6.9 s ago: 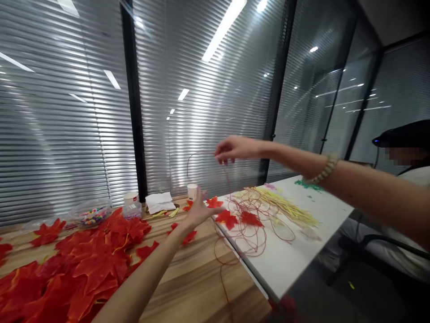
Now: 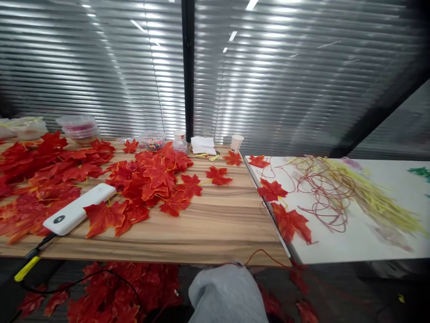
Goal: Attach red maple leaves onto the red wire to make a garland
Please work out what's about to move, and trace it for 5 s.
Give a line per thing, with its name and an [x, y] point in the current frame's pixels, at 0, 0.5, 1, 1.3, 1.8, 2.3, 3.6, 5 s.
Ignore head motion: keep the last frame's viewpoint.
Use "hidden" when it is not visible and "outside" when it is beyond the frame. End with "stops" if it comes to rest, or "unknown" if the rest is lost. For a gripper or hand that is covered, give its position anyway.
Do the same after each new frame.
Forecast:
red wire strand: hidden hidden [261, 226] [241, 226] [230, 208] [226, 211] [219, 222] [214, 225]
small red maple leaf: [218, 176] [218, 176] [218, 176] [218, 176] [218, 176] [221, 172] [187, 162] [175, 156]

